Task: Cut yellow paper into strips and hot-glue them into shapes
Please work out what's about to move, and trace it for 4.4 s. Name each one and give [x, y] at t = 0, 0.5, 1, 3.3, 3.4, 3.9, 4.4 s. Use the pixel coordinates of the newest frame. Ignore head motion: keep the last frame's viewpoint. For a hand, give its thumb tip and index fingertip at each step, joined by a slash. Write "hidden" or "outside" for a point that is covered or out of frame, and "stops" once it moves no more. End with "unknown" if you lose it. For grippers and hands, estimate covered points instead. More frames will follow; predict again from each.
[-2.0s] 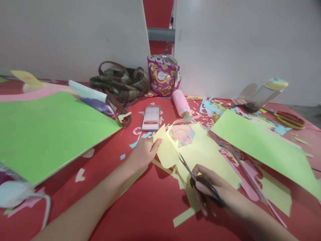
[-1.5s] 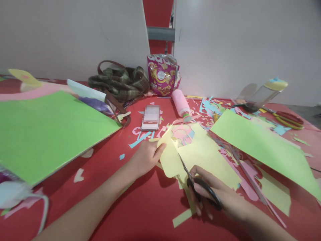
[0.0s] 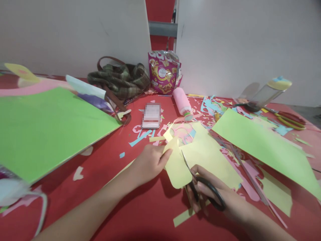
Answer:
rounded yellow paper strip: [177, 164] [177, 162] [176, 161] [181, 171] [181, 171] [179, 169] [178, 168]
left hand: [170, 151]/[157, 163] [169, 151]/[158, 161] [169, 150]/[156, 160] [177, 159]/[173, 172] [177, 159]/[174, 171] [176, 158]/[170, 176] [177, 157]/[169, 178]

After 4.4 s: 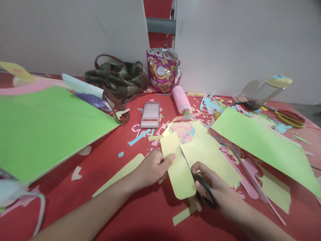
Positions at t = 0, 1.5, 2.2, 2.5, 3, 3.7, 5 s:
rounded yellow paper strip: [178, 167] [176, 167] [183, 181] [184, 182] [185, 182] [184, 181] [186, 189]
left hand: [176, 156]/[168, 178] [177, 155]/[168, 171] [182, 164]/[178, 178] [181, 163]/[174, 181] [180, 163]/[179, 180] [181, 162]/[179, 178] [185, 168]/[181, 183]
right hand: [193, 180]/[196, 179] [193, 183]/[196, 179] [199, 180]/[198, 181] [196, 178]/[197, 179] [195, 178]/[196, 179] [192, 183]/[194, 179] [198, 176]/[198, 177]

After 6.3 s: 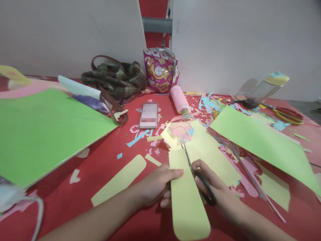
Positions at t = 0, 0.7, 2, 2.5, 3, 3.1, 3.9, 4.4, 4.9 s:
black-handled scissors: [194, 171] [193, 171] [203, 158] [202, 159] [203, 154] [204, 152] [202, 150] stops
rounded yellow paper strip: [187, 193] [188, 193] [186, 177] [183, 164] [178, 153] [176, 153] [172, 165] [156, 168] [134, 168]
left hand: [185, 172]/[187, 184] [185, 172]/[185, 190] [180, 162]/[174, 186] [175, 153]/[177, 157] [165, 143]/[163, 140] [164, 141]/[161, 138] [167, 145]/[165, 146] [162, 142]/[163, 145] [147, 146]/[148, 153]
right hand: [193, 176]/[195, 178] [196, 176]/[193, 175] [201, 174]/[205, 167] [194, 176]/[206, 163] [201, 167]/[207, 159] [203, 164]/[208, 158] [209, 159]/[207, 153] [207, 160]/[207, 159] [211, 160]/[206, 158]

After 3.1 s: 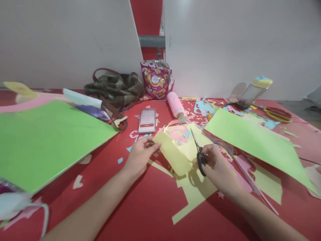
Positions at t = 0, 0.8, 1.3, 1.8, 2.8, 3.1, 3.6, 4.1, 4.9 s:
black-handled scissors: [199, 152] [198, 151] [197, 153] [198, 152] [201, 148] [203, 147] [201, 147] [202, 149] [194, 158]
rounded yellow paper strip: [173, 154] [169, 165] [154, 168] [135, 169] [131, 161] stops
left hand: [162, 144]/[159, 142] [165, 147]/[163, 148] [160, 145]/[161, 148] [146, 150]/[148, 156] [190, 174]/[184, 151] [192, 164]/[186, 147] [179, 151]/[179, 149] [187, 171]/[193, 159] [181, 172]/[187, 161]
right hand: [199, 163]/[203, 157] [205, 159]/[203, 153] [203, 160]/[203, 159] [206, 160]/[202, 158] [210, 159]/[204, 158] [209, 156]/[205, 155] [207, 157]/[203, 152] [205, 157]/[206, 152] [198, 173]/[197, 163]

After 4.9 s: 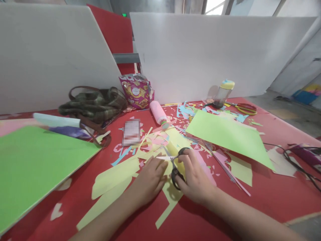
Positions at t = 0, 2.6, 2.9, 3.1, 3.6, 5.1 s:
black-handled scissors: [174, 161] [181, 153] [181, 152] [186, 148] [196, 139] [188, 147]
yellow paper sheet with a narrow tail: [176, 177] [161, 196] [165, 191] [166, 183] [166, 161] [155, 149]
left hand: [166, 176]/[171, 165] [165, 159]/[165, 162] [160, 162]/[163, 163] [149, 158]/[149, 156] [149, 161]/[154, 157] [163, 166]/[163, 169]
right hand: [179, 174]/[176, 165] [177, 166]/[184, 154] [180, 162]/[186, 154] [182, 158]/[190, 149] [189, 146]/[197, 142] [181, 157]/[192, 152]

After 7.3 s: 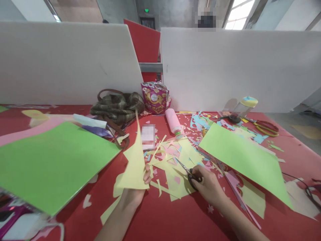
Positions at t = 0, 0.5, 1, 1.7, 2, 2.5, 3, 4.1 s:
yellow paper sheet with a narrow tail: [135, 163] [149, 151] [150, 151] [152, 150] [154, 151] stops
left hand: [144, 168]/[144, 168] [147, 165]/[144, 156] unknown

